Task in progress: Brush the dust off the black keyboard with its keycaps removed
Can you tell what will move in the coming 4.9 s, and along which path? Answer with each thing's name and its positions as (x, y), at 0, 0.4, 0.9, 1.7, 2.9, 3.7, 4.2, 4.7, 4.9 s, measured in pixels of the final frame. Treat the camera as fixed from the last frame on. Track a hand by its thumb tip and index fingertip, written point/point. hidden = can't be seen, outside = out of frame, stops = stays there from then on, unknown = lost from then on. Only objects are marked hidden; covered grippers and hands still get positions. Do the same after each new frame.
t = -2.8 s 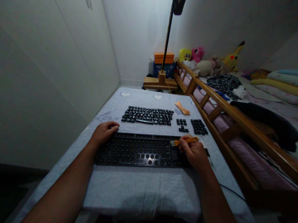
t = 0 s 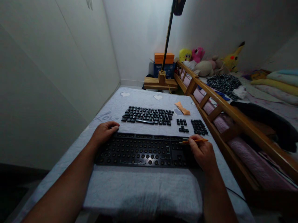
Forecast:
small orange-handled brush: (193, 142) (197, 143) (191, 144) (190, 144) (188, 142) (188, 140) (189, 136) (183, 132) (183, 133)
right hand: (190, 139)/(188, 143) (194, 142)/(192, 144) (189, 143)/(187, 147) (188, 143)/(185, 146) (185, 141)/(183, 142) (186, 138)/(183, 142) (185, 134)/(183, 138) (180, 131)/(178, 134) (180, 132)/(178, 134)

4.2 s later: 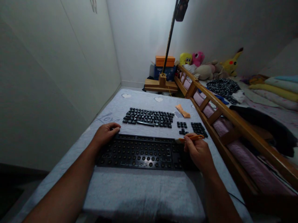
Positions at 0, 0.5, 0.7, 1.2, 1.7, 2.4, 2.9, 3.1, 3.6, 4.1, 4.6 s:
small orange-handled brush: (189, 139) (184, 135) (184, 136) (187, 135) (187, 135) (190, 136) (187, 137) (191, 136) (189, 138) (184, 139) (186, 138)
right hand: (186, 137)/(183, 141) (180, 134)/(179, 137) (180, 135)/(179, 137) (183, 135)/(181, 136) (183, 135)/(182, 136) (186, 135)/(186, 136) (184, 135)/(182, 136) (187, 135)/(186, 136) (186, 136)/(185, 137) (181, 137)/(179, 139) (183, 137)/(181, 138)

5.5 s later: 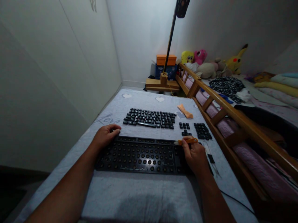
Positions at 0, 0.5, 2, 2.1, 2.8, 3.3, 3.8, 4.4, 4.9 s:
small orange-handled brush: (186, 142) (198, 141) (189, 142) (194, 141) (192, 142) (204, 139) (171, 135) (170, 136) (168, 136)
right hand: (184, 140)/(182, 142) (194, 139)/(192, 139) (186, 140)/(184, 141) (190, 139)/(188, 140) (190, 140)/(187, 141) (200, 137)/(197, 138) (168, 134)/(166, 136) (167, 135)/(166, 137) (166, 136)/(165, 137)

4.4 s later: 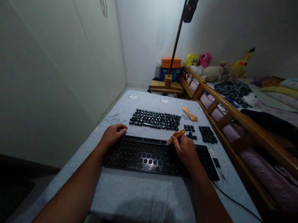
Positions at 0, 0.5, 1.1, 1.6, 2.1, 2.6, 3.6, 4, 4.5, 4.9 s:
small orange-handled brush: (176, 138) (174, 138) (175, 138) (174, 138) (173, 139) (176, 138) (179, 138) (185, 137) (182, 138) (176, 138)
right hand: (173, 136)/(172, 138) (172, 137)/(171, 138) (173, 137)/(171, 139) (172, 137)/(170, 139) (170, 138)/(168, 140) (172, 137)/(171, 139) (176, 136)/(175, 139) (182, 136)/(181, 138) (179, 136)/(176, 138) (173, 138)/(171, 142)

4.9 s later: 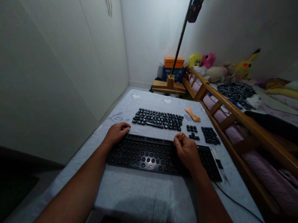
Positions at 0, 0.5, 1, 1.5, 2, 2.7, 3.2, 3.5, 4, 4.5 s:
small orange-handled brush: (179, 138) (183, 138) (184, 138) (183, 138) (184, 138) (182, 138) (187, 138) (180, 139) (187, 138) (178, 139)
right hand: (176, 138)/(174, 141) (179, 137)/(177, 140) (181, 136)/(178, 139) (180, 136)/(177, 140) (180, 136)/(178, 140) (179, 136)/(177, 140) (183, 135)/(180, 137) (177, 137)/(174, 140) (183, 135)/(181, 137) (174, 137)/(172, 141)

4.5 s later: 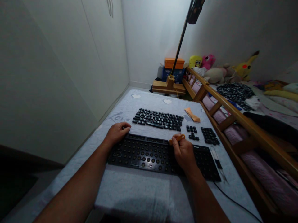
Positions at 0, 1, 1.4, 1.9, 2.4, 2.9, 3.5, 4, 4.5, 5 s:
small orange-handled brush: (177, 139) (177, 139) (186, 138) (187, 138) (185, 138) (184, 139) (182, 139) (174, 138) (170, 134) (167, 136)
right hand: (174, 138)/(171, 141) (174, 137)/(171, 141) (184, 135)/(181, 137) (185, 135)/(182, 138) (182, 136)/(180, 139) (182, 136)/(179, 138) (178, 136)/(175, 139) (171, 137)/(168, 140) (167, 132)/(165, 135) (164, 134)/(162, 138)

